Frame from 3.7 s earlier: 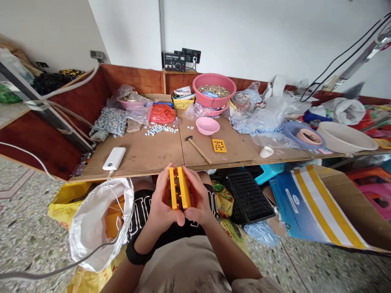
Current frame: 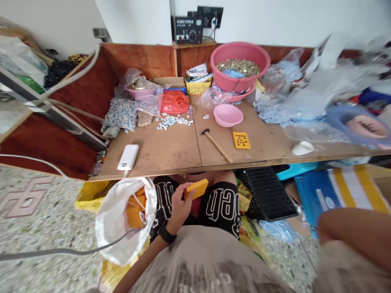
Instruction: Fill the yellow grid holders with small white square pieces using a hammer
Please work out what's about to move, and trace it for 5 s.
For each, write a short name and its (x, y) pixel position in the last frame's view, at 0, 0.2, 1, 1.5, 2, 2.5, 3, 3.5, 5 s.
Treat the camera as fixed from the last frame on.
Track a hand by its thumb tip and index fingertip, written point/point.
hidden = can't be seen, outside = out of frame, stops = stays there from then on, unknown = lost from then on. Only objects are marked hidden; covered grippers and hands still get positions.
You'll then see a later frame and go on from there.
yellow grid holder: (197, 189) (187, 167) (188, 148) (189, 148) (189, 153) (188, 151) (187, 151) (184, 151) (181, 150)
small wooden-handled hammer: (216, 145) (216, 145) (217, 148) (213, 156) (220, 161) (217, 160) (204, 163) (202, 168) (195, 164)
left hand: (193, 189)/(193, 185) (184, 172)/(184, 168) (193, 156)/(187, 149) (188, 156)/(189, 149) (181, 152)/(185, 147) (182, 153)/(181, 149) (182, 153)/(180, 151) (178, 152)/(177, 157) (175, 152)/(176, 149)

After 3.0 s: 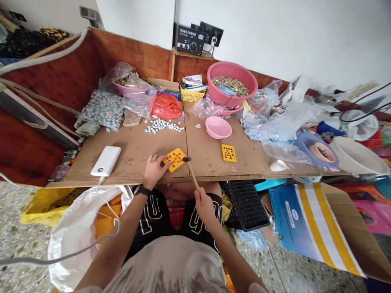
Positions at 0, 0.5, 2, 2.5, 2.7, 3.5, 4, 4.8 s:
yellow grid holder: (175, 160) (172, 159) (169, 158) (171, 158) (165, 154) (166, 157) stops
small wooden-handled hammer: (192, 174) (189, 179) (183, 175) (195, 172) (197, 174) (188, 162) (183, 166) (181, 168)
left hand: (169, 161)/(168, 158) (165, 160)/(163, 164) (162, 160)/(163, 156) (168, 170)/(166, 156) (163, 163)/(159, 153) (162, 165)/(160, 165) stops
right hand: (199, 191)/(196, 194) (196, 194)/(193, 198) (191, 193)/(189, 196) (199, 190)/(194, 191) (200, 191)/(194, 192) (193, 185)/(188, 184) (191, 184)/(187, 186) (190, 185)/(187, 186)

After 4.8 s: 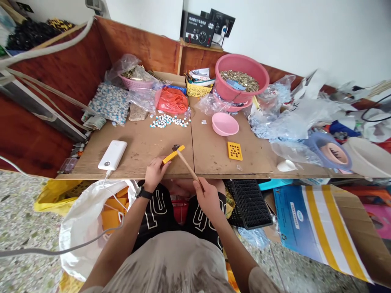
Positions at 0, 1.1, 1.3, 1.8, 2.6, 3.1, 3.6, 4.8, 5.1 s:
small wooden-handled hammer: (187, 164) (197, 162) (196, 167) (189, 168) (199, 166) (198, 165) (205, 165) (184, 162) (190, 158)
left hand: (169, 162)/(168, 160) (169, 162)/(168, 157) (167, 162)/(171, 156) (174, 167)/(177, 161) (159, 157)/(162, 156) (162, 158)/(161, 155) (177, 157)/(170, 147) (169, 160)/(167, 156) (169, 160)/(168, 156)
right hand: (195, 181)/(192, 182) (203, 180)/(200, 183) (202, 183)/(199, 186) (197, 182)/(196, 185) (204, 181)/(201, 186) (202, 177)/(200, 184) (210, 179)/(204, 182) (195, 178)/(193, 181) (197, 177)/(195, 181)

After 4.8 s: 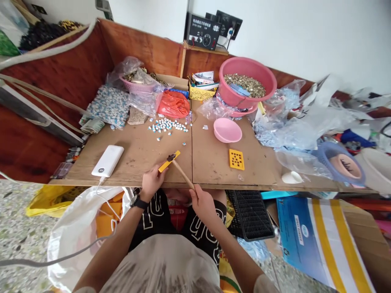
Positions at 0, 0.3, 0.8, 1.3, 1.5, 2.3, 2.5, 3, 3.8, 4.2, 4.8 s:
yellow grid holder: (169, 161) (169, 162) (168, 164) (168, 163) (169, 162) (174, 162) (174, 161) (175, 161) (177, 163) (178, 163) (173, 168)
small wooden-handled hammer: (182, 173) (189, 169) (186, 171) (186, 173) (191, 173) (193, 178) (191, 180) (191, 179) (204, 182) (209, 166) (211, 152)
left hand: (167, 169)/(166, 165) (166, 169)/(166, 165) (166, 169)/(165, 165) (166, 169)/(165, 165) (166, 170)/(167, 165) (175, 175)/(176, 168) (175, 175)/(176, 168) (174, 175)/(176, 168) (177, 177)/(172, 159) (179, 172)/(170, 162) (168, 168)/(173, 170)
right hand: (193, 191)/(191, 193) (195, 191)/(193, 194) (195, 191)/(195, 193) (196, 190)/(195, 193) (197, 191)/(196, 197) (199, 194)/(198, 196) (197, 195)/(197, 198) (197, 195)/(198, 199) (206, 199)/(205, 207) (211, 181)/(211, 182) (217, 166)/(218, 163)

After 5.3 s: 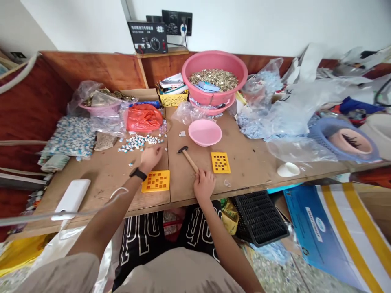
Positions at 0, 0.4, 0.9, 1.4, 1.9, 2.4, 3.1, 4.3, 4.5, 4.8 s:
yellow grid holder: (156, 181) (156, 181) (156, 181) (156, 181) (156, 181) (150, 185) (139, 191) stops
small wooden-handled hammer: (190, 160) (190, 160) (191, 162) (191, 162) (190, 166) (175, 182) (179, 184) (188, 192) (182, 191) (171, 186)
left hand: (161, 151)/(163, 150) (162, 153)/(162, 155) (148, 179)/(152, 178) (149, 176)/(153, 176) (150, 169)/(155, 171) (149, 177)/(151, 169) (131, 177)/(134, 172) (151, 178)/(153, 180) (151, 177)/(152, 178) (151, 176)/(153, 177)
right hand: (198, 176)/(199, 172) (198, 175)/(198, 172) (199, 176)/(201, 172) (198, 176)/(201, 172) (198, 180)/(198, 180) (181, 200)/(182, 197) (184, 204)/(185, 199) (191, 214)/(192, 209) (186, 210)/(186, 205) (178, 203)/(178, 199)

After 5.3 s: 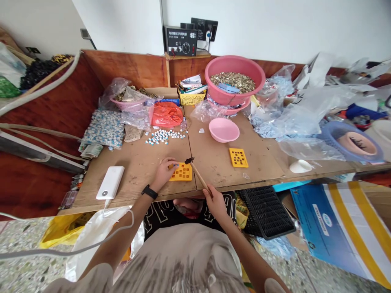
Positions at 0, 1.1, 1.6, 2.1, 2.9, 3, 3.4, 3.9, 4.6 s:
small wooden-handled hammer: (199, 174) (211, 182) (215, 185) (210, 180) (215, 181) (219, 184) (228, 194) (218, 193) (219, 194)
left hand: (176, 166)/(177, 165) (164, 144)/(166, 143) (181, 162)/(182, 162) (182, 167)/(184, 168) (175, 153)/(177, 152) (174, 143)/(176, 143) (178, 136)/(180, 137) (178, 147)/(179, 146) (169, 166)/(168, 164)
right hand: (205, 189)/(202, 188) (215, 199)/(213, 197) (218, 203)/(216, 202) (215, 195)/(212, 193) (218, 199)/(216, 197) (221, 203)/(219, 202) (227, 213)/(225, 210) (220, 212)/(216, 211) (219, 213)/(217, 212)

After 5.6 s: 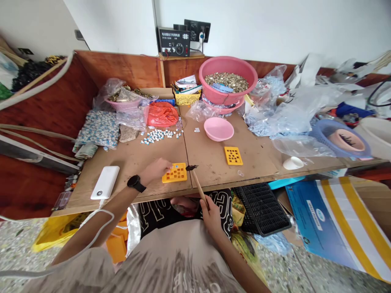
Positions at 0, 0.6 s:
small wooden-handled hammer: (198, 184) (182, 182)
left hand: (168, 170)/(167, 174) (161, 174)/(160, 167)
right hand: (202, 200)/(199, 197) (193, 195)/(190, 191)

